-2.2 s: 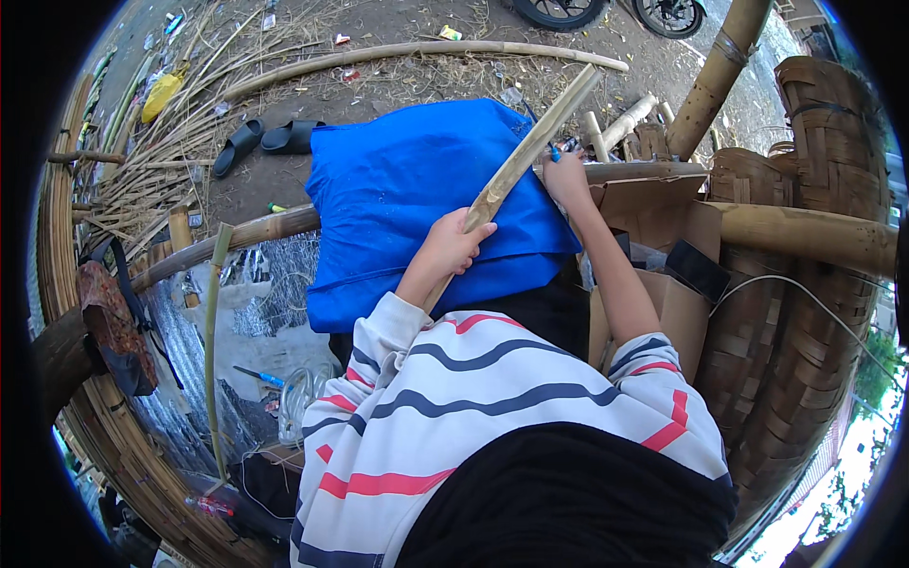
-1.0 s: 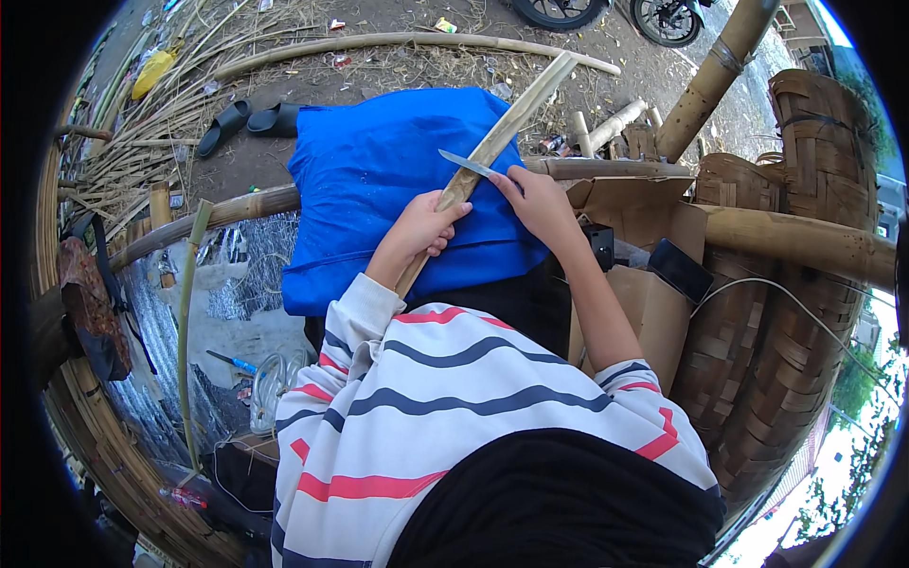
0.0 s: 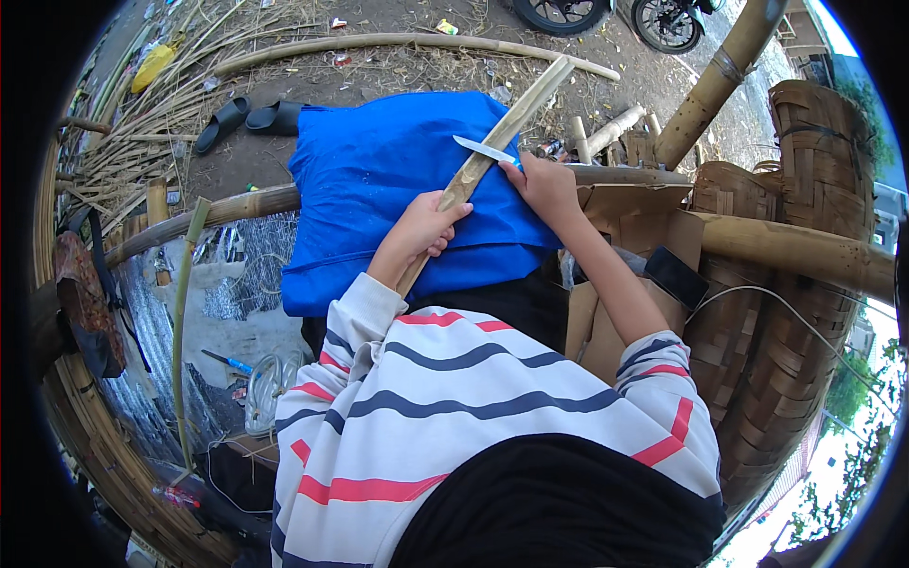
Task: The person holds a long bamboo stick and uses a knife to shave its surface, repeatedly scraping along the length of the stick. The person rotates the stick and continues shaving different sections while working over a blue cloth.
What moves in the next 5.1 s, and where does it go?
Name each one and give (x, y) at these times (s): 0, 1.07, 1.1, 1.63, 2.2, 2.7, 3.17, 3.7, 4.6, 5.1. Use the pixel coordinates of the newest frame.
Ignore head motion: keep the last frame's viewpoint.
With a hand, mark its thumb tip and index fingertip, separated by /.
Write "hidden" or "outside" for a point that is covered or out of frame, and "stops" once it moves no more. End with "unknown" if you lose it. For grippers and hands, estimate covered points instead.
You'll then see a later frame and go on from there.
split bamboo stick: (476, 169) (496, 160) (495, 158) (466, 166) (488, 194) (407, 114) (361, 105) (243, 151) (228, 194) (234, 195)
blue-handled knife: (498, 155) (524, 139) (522, 137) (501, 124) (523, 116) (545, 109) (536, 101) (491, 77) (464, 85) (421, 179)
left hand: (471, 206)/(463, 211) (468, 220)/(454, 222) (466, 219)/(452, 221) (461, 209)/(450, 214) (454, 262)/(446, 266) (387, 225)/(375, 234) (344, 243)/(336, 255) (271, 244)/(268, 258) (261, 269)/(259, 284) (266, 270)/(266, 281)
right hand: (502, 168)/(528, 174) (524, 147)/(535, 157) (523, 142)/(533, 154) (518, 120)/(518, 140) (542, 124)/(543, 133) (524, 115)/(514, 126) (516, 104)/(505, 103) (459, 91)/(454, 113) (456, 105)/(466, 102) (449, 166)/(461, 161)

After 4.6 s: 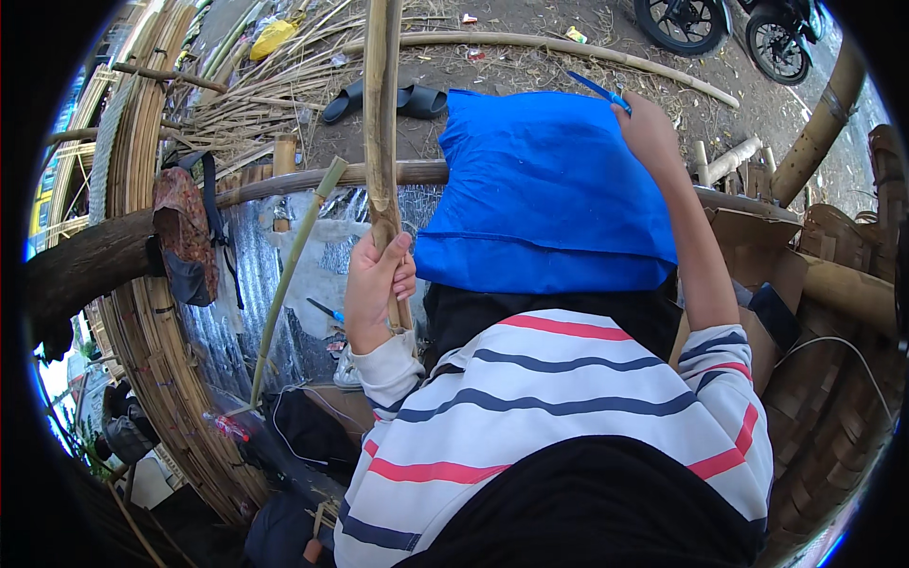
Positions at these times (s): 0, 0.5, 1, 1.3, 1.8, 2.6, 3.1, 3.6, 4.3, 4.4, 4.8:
split bamboo stick: (381, 156) (386, 159) (386, 161) (384, 171) (374, 180) (397, 147) (554, 156) (623, 183) (605, 205) stops
blue-handled knife: (606, 95) (563, 177) (547, 166) (486, 192) (472, 160) (594, 110) (667, 126) (662, 164) (659, 159) (665, 155) (647, 166)
left hand: (405, 230)/(398, 245) (410, 232)/(405, 243) (411, 228)/(405, 242) (408, 227)/(401, 241) (399, 230)/(394, 244) (418, 225)/(411, 239) (545, 225)/(531, 230) (609, 223)/(600, 224) (593, 244)/(584, 245) stops
right hand: (599, 112)/(607, 112) (591, 169)/(600, 166) (576, 153)/(584, 151) (527, 184)/(536, 177) (504, 149)/(518, 144) (609, 130)/(618, 133) (654, 151)/(651, 144) (666, 178)/(675, 194) (659, 173)/(675, 184) (661, 171)/(677, 184) (650, 184)/(671, 191)

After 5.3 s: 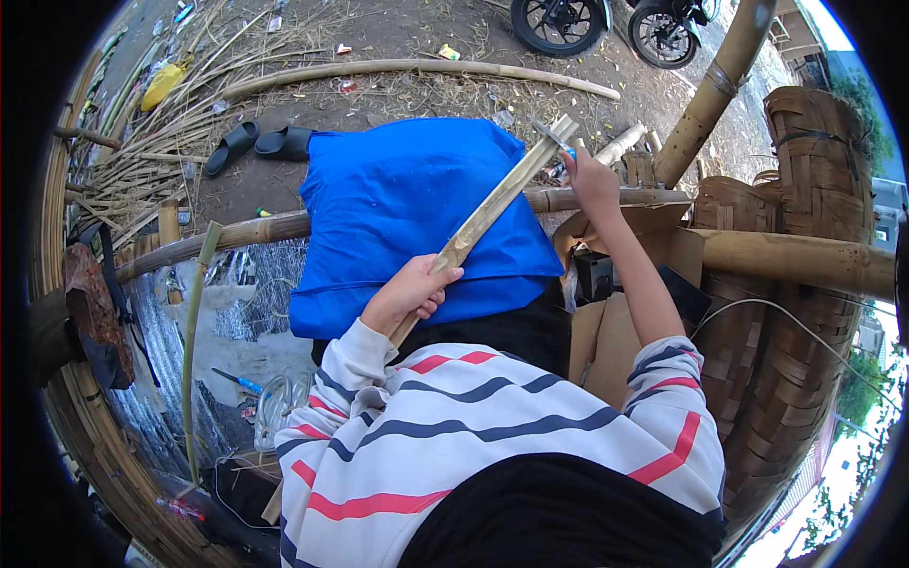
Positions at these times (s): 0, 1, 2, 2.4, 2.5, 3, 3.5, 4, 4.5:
split bamboo stick: (473, 227) hidden (474, 223) (474, 219) (474, 221) (482, 221) (460, 190) (424, 184) (418, 176)
blue-handled knife: (561, 143) (559, 142) (526, 180) (571, 132) (521, 176) (597, 142) (548, 135) (719, 487) (576, 440)
right hand: (546, 168)/(565, 176) (552, 157)/(571, 167) (556, 158)/(575, 163) (561, 153)/(578, 157) (556, 153)/(573, 157) (595, 145)/(602, 161) (554, 154)/(534, 173) (718, 507)/(684, 529) (631, 497)/(600, 510)

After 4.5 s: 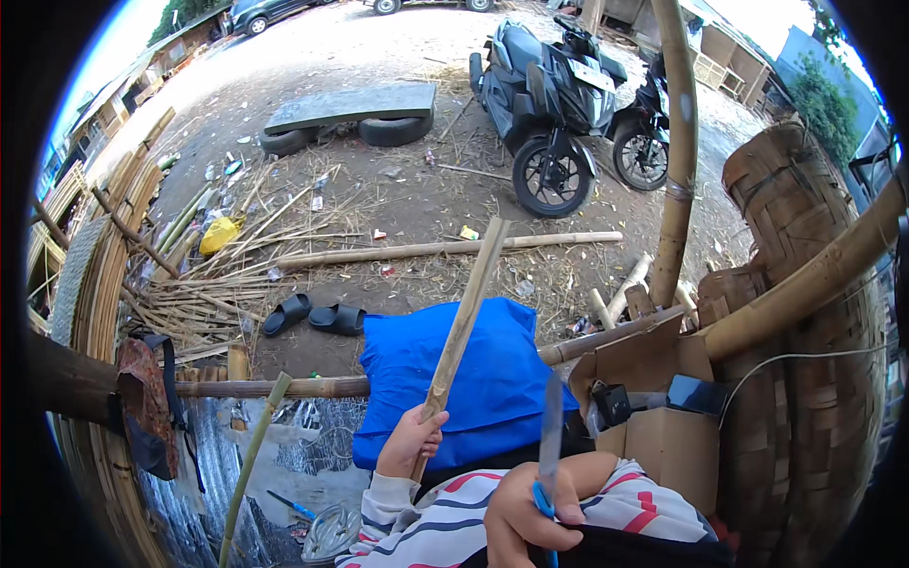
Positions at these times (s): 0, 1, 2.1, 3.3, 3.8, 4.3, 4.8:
split bamboo stick: (454, 348) (470, 355) (466, 374) (447, 354) (456, 366) (465, 376) (460, 370)
blue-handled knife: (547, 476) (475, 365) (484, 365) (481, 327) (470, 341) (505, 271) (501, 285)
left hand: (451, 411)/(443, 415) (465, 415)/(458, 419) (462, 429)/(457, 431) (445, 414)/(438, 423) (449, 425)/(446, 434) (456, 433)/(449, 441) (450, 436)/(442, 442)
right hand: (589, 506)/(586, 537) (482, 371)/(511, 369) (499, 354)/(524, 354) (477, 348)/(504, 346) (478, 348)/(504, 348) (498, 298)/(521, 304) (501, 297)/(522, 299)

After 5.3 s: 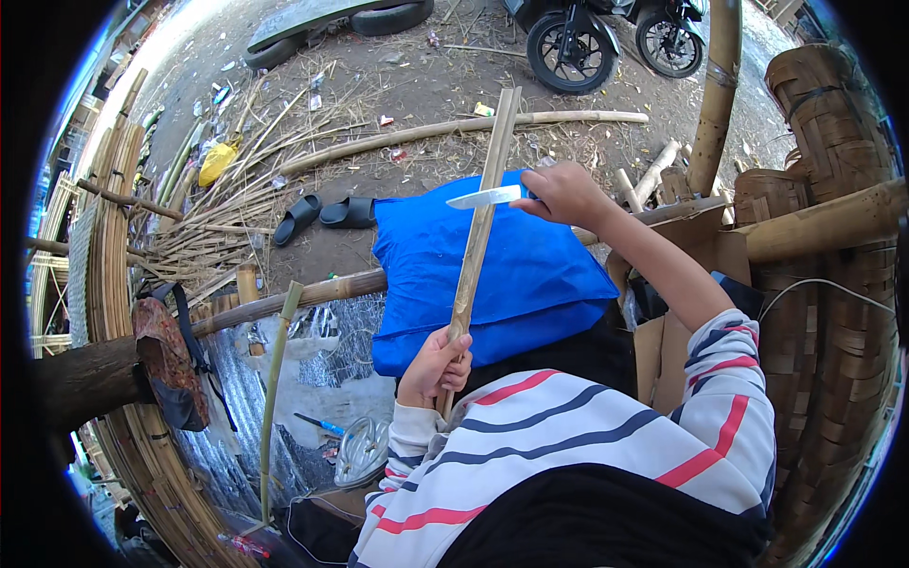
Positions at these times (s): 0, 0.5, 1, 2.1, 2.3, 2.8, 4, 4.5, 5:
split bamboo stick: (476, 247) (482, 250) (482, 253) (481, 252) (484, 253) (489, 257) (504, 258) (523, 259) (522, 246)
blue-handled knife: (501, 195) (539, 115) (563, 104) (486, 277) (490, 278) (497, 276) (523, 235) (556, 184) (583, 155)
left hand: (469, 336)/(461, 343) (470, 335)/(461, 343) (470, 340)/(461, 346) (489, 303)/(483, 304) (492, 305)/(487, 304) (499, 311)/(495, 307) (511, 298)/(504, 296) (528, 285)/(524, 291) (522, 289)/(514, 296)
right hand: (513, 203)/(538, 190) (541, 132)/(564, 140) (573, 114)/(577, 143) (488, 291)/(523, 290) (492, 293)/(525, 290) (501, 283)/(531, 282) (538, 236)/(550, 238) (566, 198)/(578, 203) (587, 171)/(592, 179)

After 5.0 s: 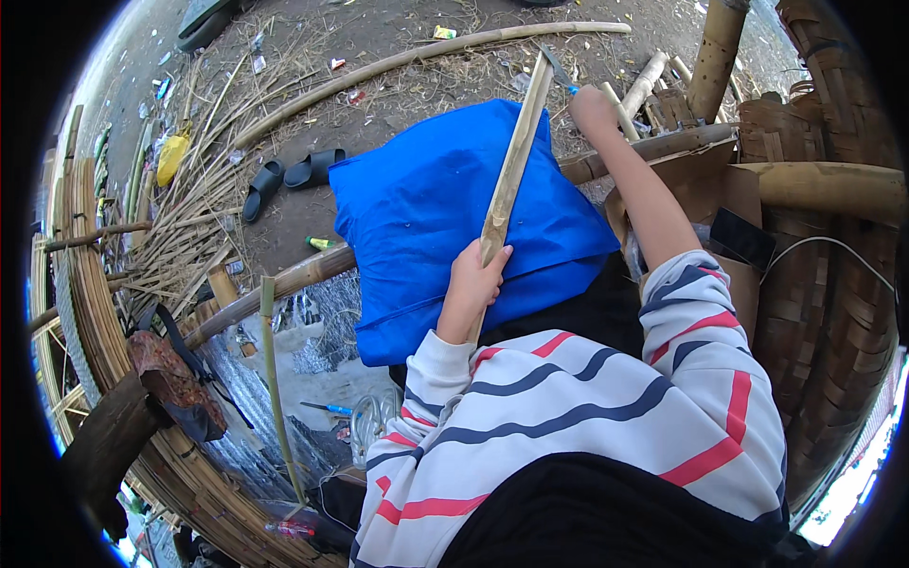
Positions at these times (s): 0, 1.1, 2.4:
split bamboo stick: (503, 199) (486, 182) (456, 212)
blue-handled knife: (564, 80) (508, 129) (574, 82)
left hand: (509, 249)/(501, 256) (497, 233)/(487, 241) (470, 254)/(465, 251)
right hand: (570, 97)/(577, 106) (522, 115)/(529, 129) (555, 92)/(560, 115)

